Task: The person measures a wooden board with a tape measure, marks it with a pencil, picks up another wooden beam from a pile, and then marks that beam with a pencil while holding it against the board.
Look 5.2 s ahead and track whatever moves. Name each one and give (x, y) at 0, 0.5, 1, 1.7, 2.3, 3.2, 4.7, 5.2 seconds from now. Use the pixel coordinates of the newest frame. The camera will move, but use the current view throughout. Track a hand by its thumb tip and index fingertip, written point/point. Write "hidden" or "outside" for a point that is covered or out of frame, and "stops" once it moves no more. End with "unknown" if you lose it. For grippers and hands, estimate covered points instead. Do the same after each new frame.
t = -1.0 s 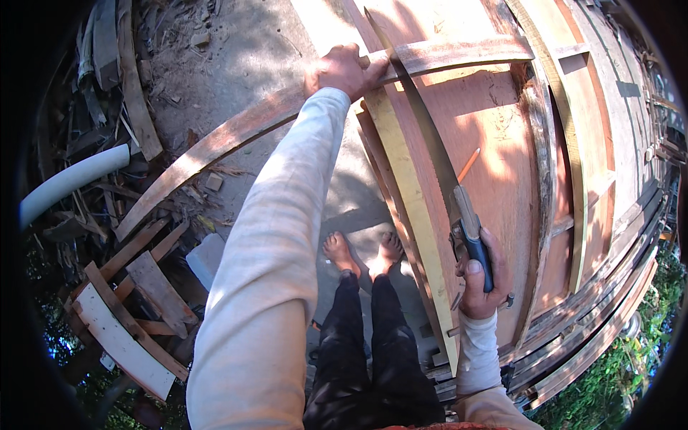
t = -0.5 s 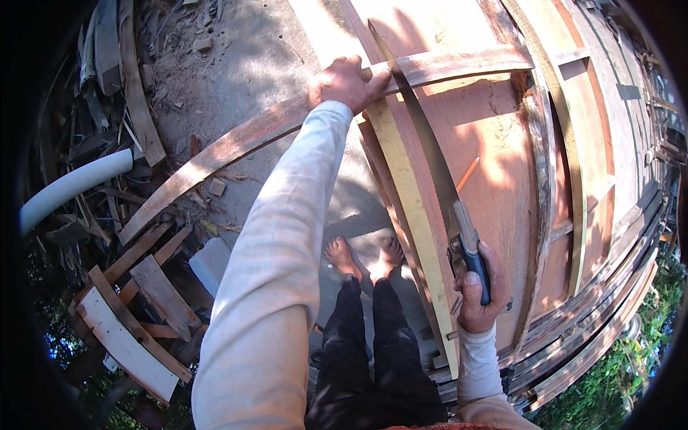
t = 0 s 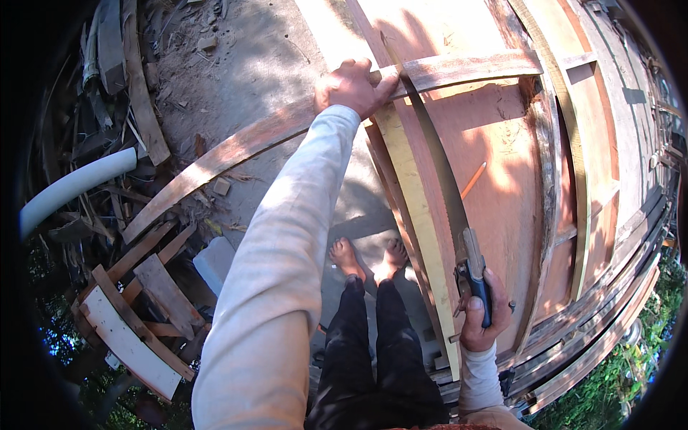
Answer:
hand saw with dark handle: (456, 210) (459, 214) (454, 195) (446, 208) (449, 188) (455, 164) (441, 165) (440, 152)
left hand: (396, 78)/(362, 74) (388, 104)/(361, 69) (392, 99)/(367, 64) (379, 99)/(354, 68) (391, 96)/(367, 62) (406, 91)/(380, 59) (372, 113)/(345, 77) (372, 95)/(345, 67)
right hand: (474, 292)/(485, 264) (478, 302)/(489, 274) (474, 284)/(484, 255) (467, 292)/(475, 265) (466, 273)/(476, 247) (469, 243)/(480, 212) (455, 233)/(467, 203) (459, 234)/(471, 201)

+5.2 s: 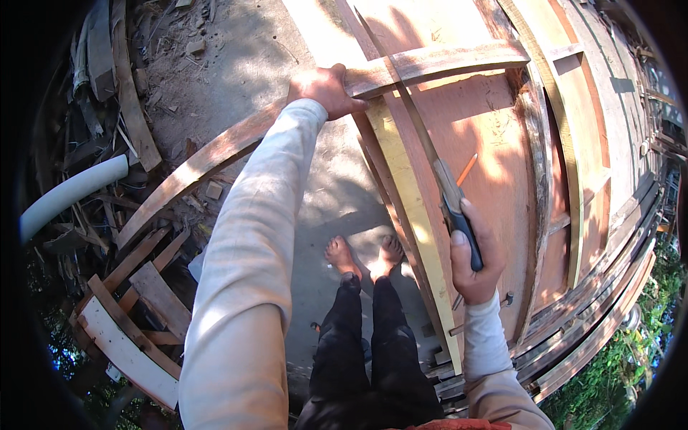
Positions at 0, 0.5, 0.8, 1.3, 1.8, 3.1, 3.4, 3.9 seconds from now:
hand saw with dark handle: (434, 159) (434, 167) (444, 190) (421, 150) (439, 169) (457, 230) (425, 144) (446, 207)
left hand: (363, 107)/(335, 80) (369, 123)/(339, 98) (369, 119)/(338, 95) (368, 120)/(336, 97) (369, 123)/(334, 97) (364, 113)/(331, 85) (364, 115)/(334, 93) (361, 109)/(335, 87)
right hand: (459, 237)/(467, 204) (465, 249)/(470, 216) (472, 269)/(475, 238) (444, 220)/(447, 187) (464, 258)/(469, 227) (472, 305)/(478, 276) (446, 218)/(451, 184) (469, 294)/(476, 265)

